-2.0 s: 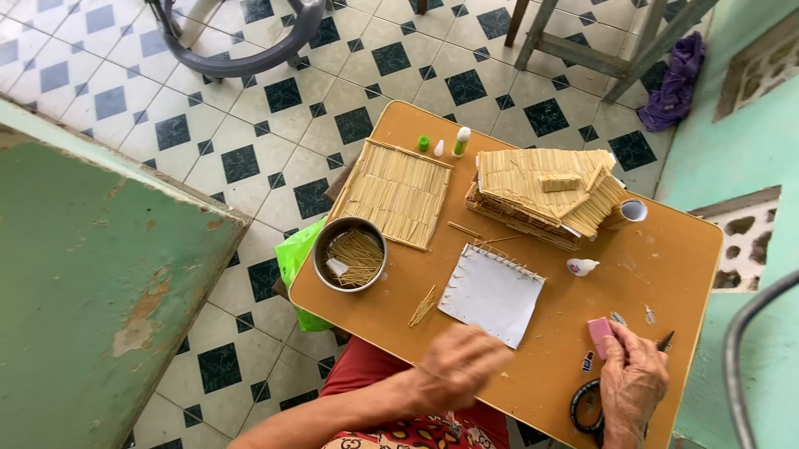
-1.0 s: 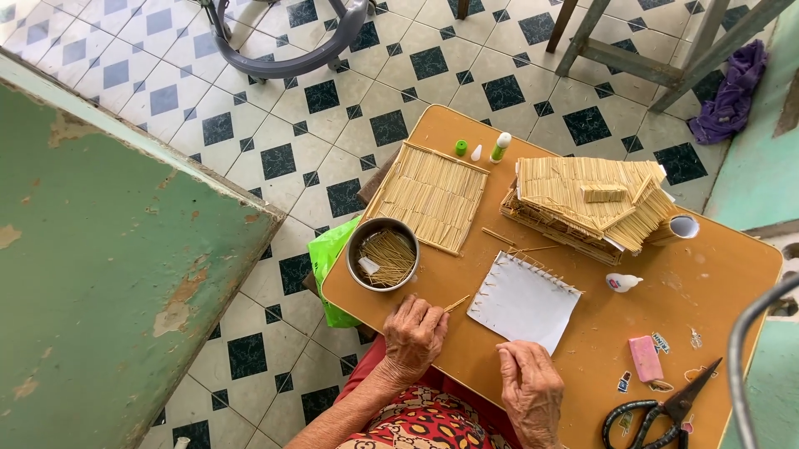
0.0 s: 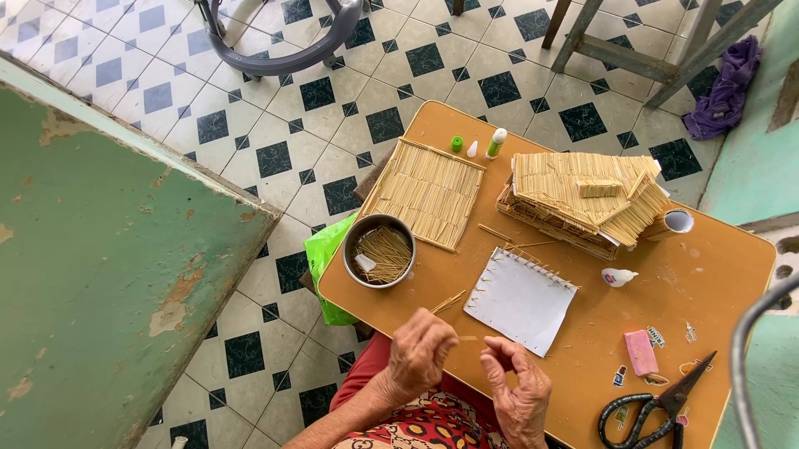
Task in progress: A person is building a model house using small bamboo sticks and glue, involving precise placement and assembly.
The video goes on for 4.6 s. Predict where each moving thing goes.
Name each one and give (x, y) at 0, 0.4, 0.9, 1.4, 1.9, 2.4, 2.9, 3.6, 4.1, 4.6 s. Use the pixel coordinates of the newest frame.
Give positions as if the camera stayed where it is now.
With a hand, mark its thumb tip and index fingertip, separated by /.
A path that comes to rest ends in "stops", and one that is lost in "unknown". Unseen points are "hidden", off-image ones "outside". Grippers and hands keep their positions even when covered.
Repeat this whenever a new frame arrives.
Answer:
thin bamboo stick: (466, 338) (488, 359) (489, 357) (490, 360) (492, 359) stops
left hand: (453, 339)/(451, 341) (489, 360)/(487, 356) (492, 350)/(488, 353) (490, 350)/(489, 355) (492, 352)/(490, 354) (492, 354)/(492, 356) (487, 352)/(486, 355) (499, 369)/(496, 373) stops
right hand: (486, 359)/(489, 340) (494, 362)/(492, 355) (489, 361)/(495, 354) (491, 363)/(497, 357) (492, 365)/(500, 356) (487, 368)/(500, 357) (493, 358)/(499, 353) (507, 352)/(504, 352) (499, 353)/(493, 350) (501, 350)/(495, 347)

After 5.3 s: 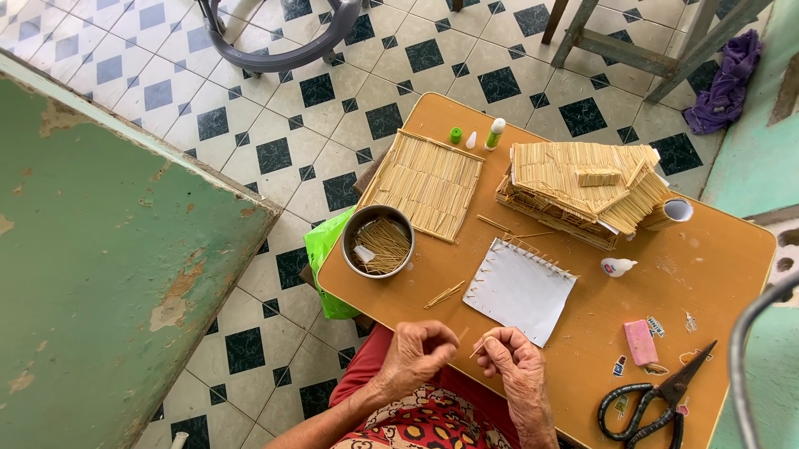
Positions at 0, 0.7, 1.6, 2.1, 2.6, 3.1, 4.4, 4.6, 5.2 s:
thin bamboo stick: (478, 349) (479, 352) (481, 354) (480, 355) (478, 351) (512, 321) (560, 296) (534, 293) (541, 289)
left hand: (451, 346)/(458, 348) (466, 233)/(472, 233) (475, 210)/(494, 200) (449, 303)/(439, 297) (435, 288)/(432, 301) (496, 303)/(490, 306) (470, 286)/(474, 280) (428, 283)/(429, 285) (512, 279)/(512, 270)
right hand: (488, 339)/(483, 343) (488, 345)/(486, 344) (491, 345)/(487, 346) (491, 347)/(485, 348) (490, 341)/(485, 344) (527, 313)/(523, 314) (577, 288)/(574, 283) (547, 287)/(545, 285) (557, 281)/(557, 278)

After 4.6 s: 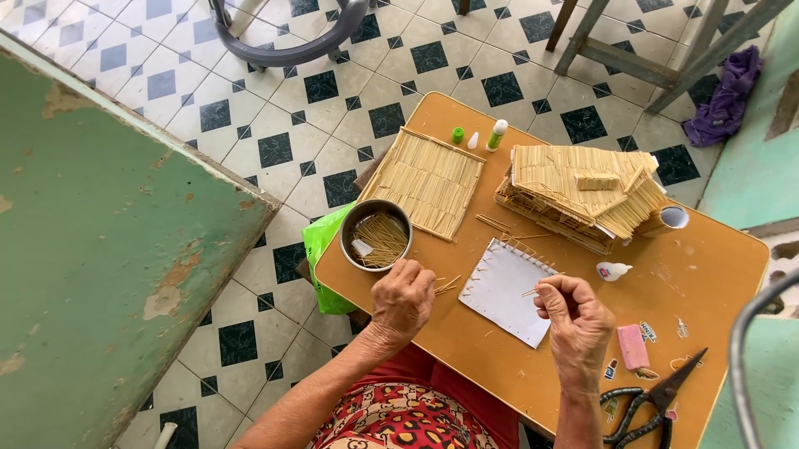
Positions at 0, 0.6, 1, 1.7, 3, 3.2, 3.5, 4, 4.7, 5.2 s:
white paper base with stick railing: (512, 291) (512, 291) (512, 291) (512, 291) (535, 280) (534, 292) (540, 283) (535, 263) stops
thin bamboo stick: (532, 292) (539, 288) (564, 272) (570, 258) hidden hidden hidden hidden (554, 288) (507, 278)
left hand: (426, 279)/(427, 281) (510, 276)/(511, 268) (560, 274)/(560, 271) (569, 271)/(563, 273) (516, 330)/(527, 317) (516, 345)/(527, 332) (522, 335)/(535, 322) (519, 303)/(531, 291) (520, 319)/(531, 309) (482, 299)/(483, 298)
right hand: (545, 286)/(543, 284) (555, 280)/(555, 278) (571, 254)/(571, 254) (551, 284)/(574, 237) (539, 325)/(538, 323) (538, 345)/(538, 337) (552, 318)/(552, 317) (541, 292)/(541, 292) (558, 288)/(562, 287) (509, 278)/(514, 278)

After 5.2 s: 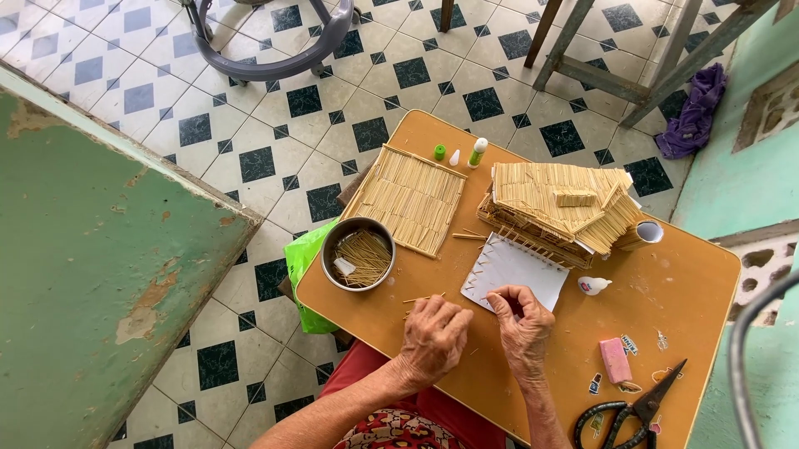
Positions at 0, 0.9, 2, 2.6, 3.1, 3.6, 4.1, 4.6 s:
thin bamboo stick: (489, 294) (472, 292) (480, 303) (481, 311) (483, 308) (472, 289) stops
left hand: (465, 316)/(465, 315) (458, 299)/(464, 294) (481, 304)/(475, 300) (479, 316)/(479, 310) (456, 307)/(468, 296) (451, 302)/(462, 293) (453, 302)/(461, 297) (456, 309)/(471, 288)
right hand: (491, 295)/(495, 294) (478, 286)/(484, 289) (485, 299)/(490, 298) (485, 314)/(488, 309) (491, 304)/(492, 303) (478, 291)/(481, 289) stops

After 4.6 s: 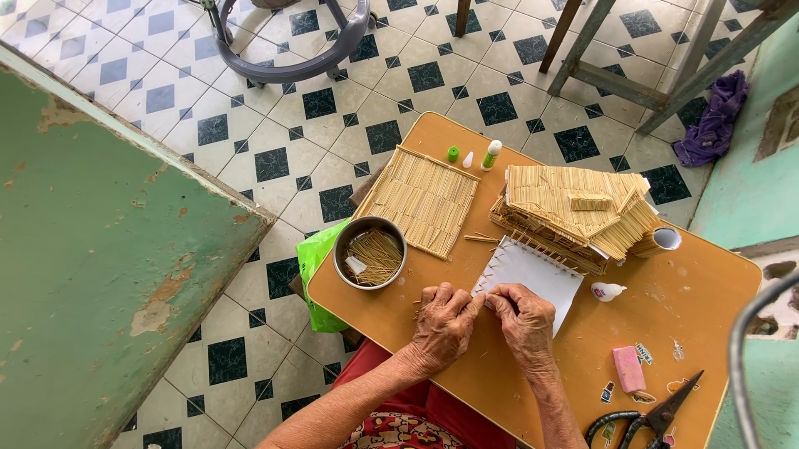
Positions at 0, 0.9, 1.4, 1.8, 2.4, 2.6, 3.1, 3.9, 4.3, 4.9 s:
left hand: (467, 311)/(482, 290) (473, 314)/(481, 290) (472, 299)/(482, 292) (471, 297)/(478, 295) (480, 297)/(479, 299) (481, 299)/(483, 293) (482, 303)/(490, 300) (469, 298)/(493, 298) stops

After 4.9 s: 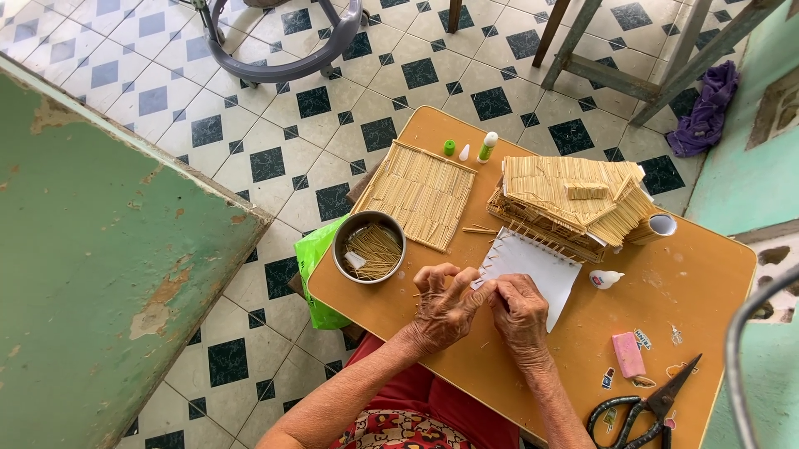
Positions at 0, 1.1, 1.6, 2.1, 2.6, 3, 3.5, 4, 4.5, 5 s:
small white glue bottle: (604, 278) (609, 279) (545, 309) (536, 316) (518, 311) (516, 308) (508, 303) stops
right hand: (491, 282)/(490, 291) (600, 277)/(616, 281) (542, 319)/(544, 298) (547, 324)/(539, 309) (529, 319)/(526, 306) (515, 316)/(522, 302) (508, 311)/(515, 295) stops

